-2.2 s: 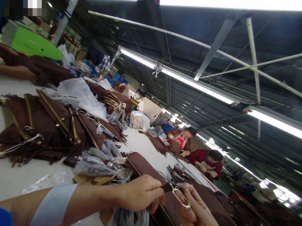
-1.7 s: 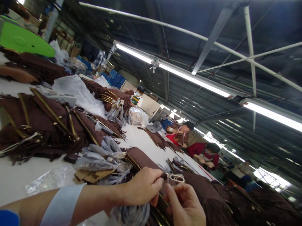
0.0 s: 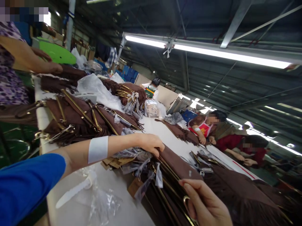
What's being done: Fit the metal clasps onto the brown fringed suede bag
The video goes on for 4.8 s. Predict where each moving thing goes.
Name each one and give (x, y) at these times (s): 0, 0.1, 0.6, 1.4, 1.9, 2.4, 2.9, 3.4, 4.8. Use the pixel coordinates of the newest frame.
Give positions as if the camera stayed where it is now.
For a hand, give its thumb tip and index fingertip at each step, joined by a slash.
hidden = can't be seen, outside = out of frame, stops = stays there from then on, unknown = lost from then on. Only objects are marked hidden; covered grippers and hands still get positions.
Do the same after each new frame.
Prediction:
brown fringed suede bag: (178, 168) (183, 169) (180, 164) (181, 161) (183, 161) (179, 161) (182, 164) (180, 158) (162, 148)
gold metal clasp: (188, 206) (177, 196) (169, 182) (168, 175) (165, 164) (158, 157) hidden hidden hidden
left hand: (158, 157)/(160, 155) (162, 152)/(160, 153) (163, 143)/(160, 149) (160, 145)/(161, 145) (154, 148)/(157, 150) (157, 156)/(157, 152) (157, 157)/(159, 156) (164, 148)/(163, 149) (170, 163)/(171, 167)
right hand: (183, 187)/(181, 185) (172, 181)/(172, 184) (166, 166)/(164, 169) (165, 157)/(163, 164) (163, 149)/(161, 152) (163, 165)/(163, 175) (161, 158)/(159, 167) (169, 158)/(168, 156) (180, 161)/(180, 158)

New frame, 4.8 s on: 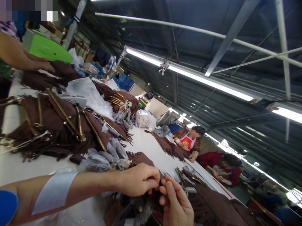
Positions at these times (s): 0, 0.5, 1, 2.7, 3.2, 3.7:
brown fringed suede bag: (149, 164) (149, 164) (149, 164) (166, 193) (172, 206) (183, 211)
plastic-wrapped coiled strap: (139, 210) (133, 217) (134, 223) hidden hidden (167, 205)
left hand: (157, 185)/(157, 189) (161, 189)/(160, 185) (157, 190)/(159, 195) (152, 180)/(152, 185) (147, 174)/(158, 170) (160, 172)/(159, 176)
right hand: (167, 183)/(166, 178) (166, 194)/(163, 187) (164, 195)/(160, 189) unknown

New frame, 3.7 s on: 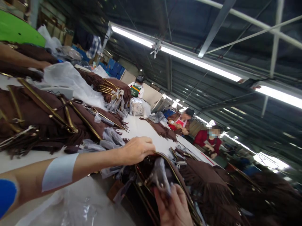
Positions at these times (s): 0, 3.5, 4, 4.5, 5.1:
brown fringed suede bag: (175, 179) (155, 167) (139, 117) hidden hidden
brown fringed suede bag: hidden hidden (151, 162) (151, 162) (162, 164)
left hand: (154, 152)/(154, 156) (143, 164)/(149, 160) (129, 99)/(132, 100) (127, 140)/(129, 140) (145, 145)/(146, 149)

